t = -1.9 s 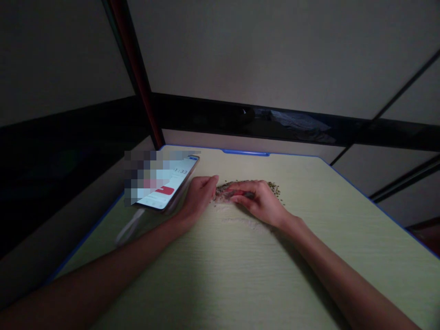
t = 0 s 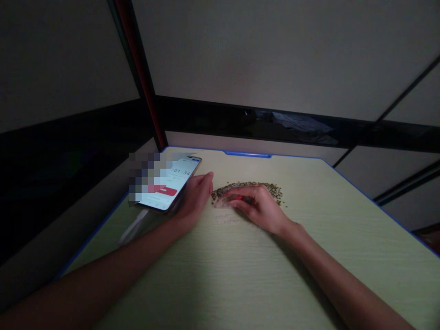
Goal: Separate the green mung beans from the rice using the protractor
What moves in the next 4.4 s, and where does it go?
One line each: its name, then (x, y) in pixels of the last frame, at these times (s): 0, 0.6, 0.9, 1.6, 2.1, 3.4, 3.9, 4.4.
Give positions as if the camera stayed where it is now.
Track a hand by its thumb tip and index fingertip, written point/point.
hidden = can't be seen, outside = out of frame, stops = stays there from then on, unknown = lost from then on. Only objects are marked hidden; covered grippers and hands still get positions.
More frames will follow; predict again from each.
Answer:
clear plastic protractor: (225, 202) (228, 197) (228, 199) (227, 195) (225, 196) (222, 226) (259, 249) (199, 262)
right hand: (233, 202)/(220, 199) (237, 201)/(226, 193) (235, 201)/(225, 196) (236, 199)/(227, 193) (232, 197)/(222, 193) (232, 221)/(223, 226) (271, 246)/(254, 245) (213, 247)/(196, 261)

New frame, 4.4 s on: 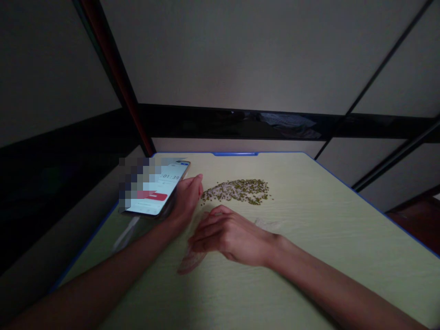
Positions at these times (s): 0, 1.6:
clear plastic protractor: (192, 260) (268, 217)
right hand: (205, 245)/(189, 260) (282, 221)/(263, 219)

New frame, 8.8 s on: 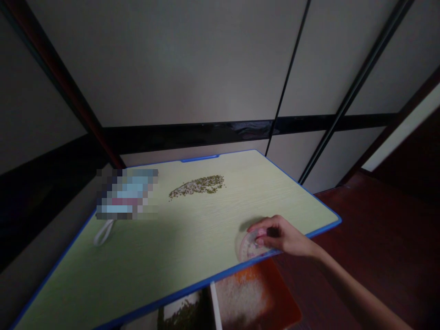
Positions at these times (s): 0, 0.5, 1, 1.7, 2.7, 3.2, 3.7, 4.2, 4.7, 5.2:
clear plastic protractor: (252, 246) (254, 239) (253, 224) (227, 169) (228, 172) (230, 174) (230, 175) (230, 179) stops
right hand: (256, 243)/(247, 236) (257, 240)/(250, 233) (256, 219)/(248, 210) (230, 169)/(230, 164) (230, 172)/(228, 169) (231, 174)/(229, 170) (232, 176)/(229, 172) (233, 181)/(229, 177) (231, 182)/(227, 179) (229, 182)/(225, 180)

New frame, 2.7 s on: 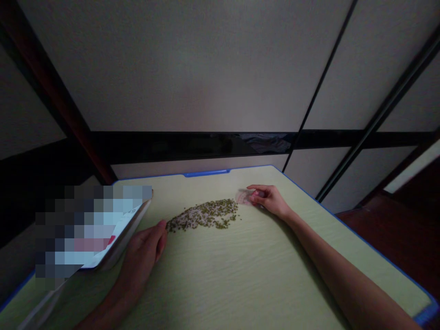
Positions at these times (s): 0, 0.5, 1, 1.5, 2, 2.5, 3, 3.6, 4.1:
clear plastic protractor: (245, 196) (248, 199) (249, 201) (249, 206) (248, 209) (246, 208) (246, 212) (244, 214) (244, 216)
right hand: (249, 198)/(245, 191) (251, 201)/(246, 194) (251, 202)/(246, 195) (253, 210)/(246, 203) (251, 212)/(244, 205) (249, 212)/(241, 206) (249, 215)/(242, 209) (247, 216)/(240, 210) (248, 219)/(239, 212)

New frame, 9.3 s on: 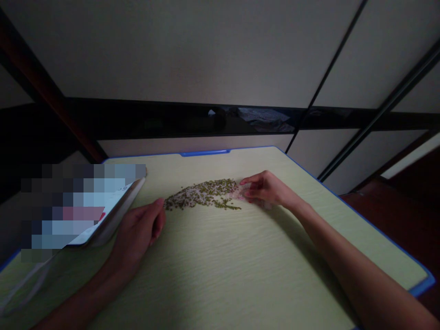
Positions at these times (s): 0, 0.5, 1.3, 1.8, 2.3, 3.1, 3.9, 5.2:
clear plastic protractor: (242, 192) (241, 195) (240, 195) (239, 194) (239, 195) (236, 195) (235, 197) (234, 201)
right hand: (246, 195)/(237, 188) (246, 198)/(238, 192) (246, 197)/(237, 191) (245, 197)/(236, 191) (245, 197)/(235, 190) (240, 197)/(231, 191) (238, 197)/(229, 192) (239, 203)/(230, 198)

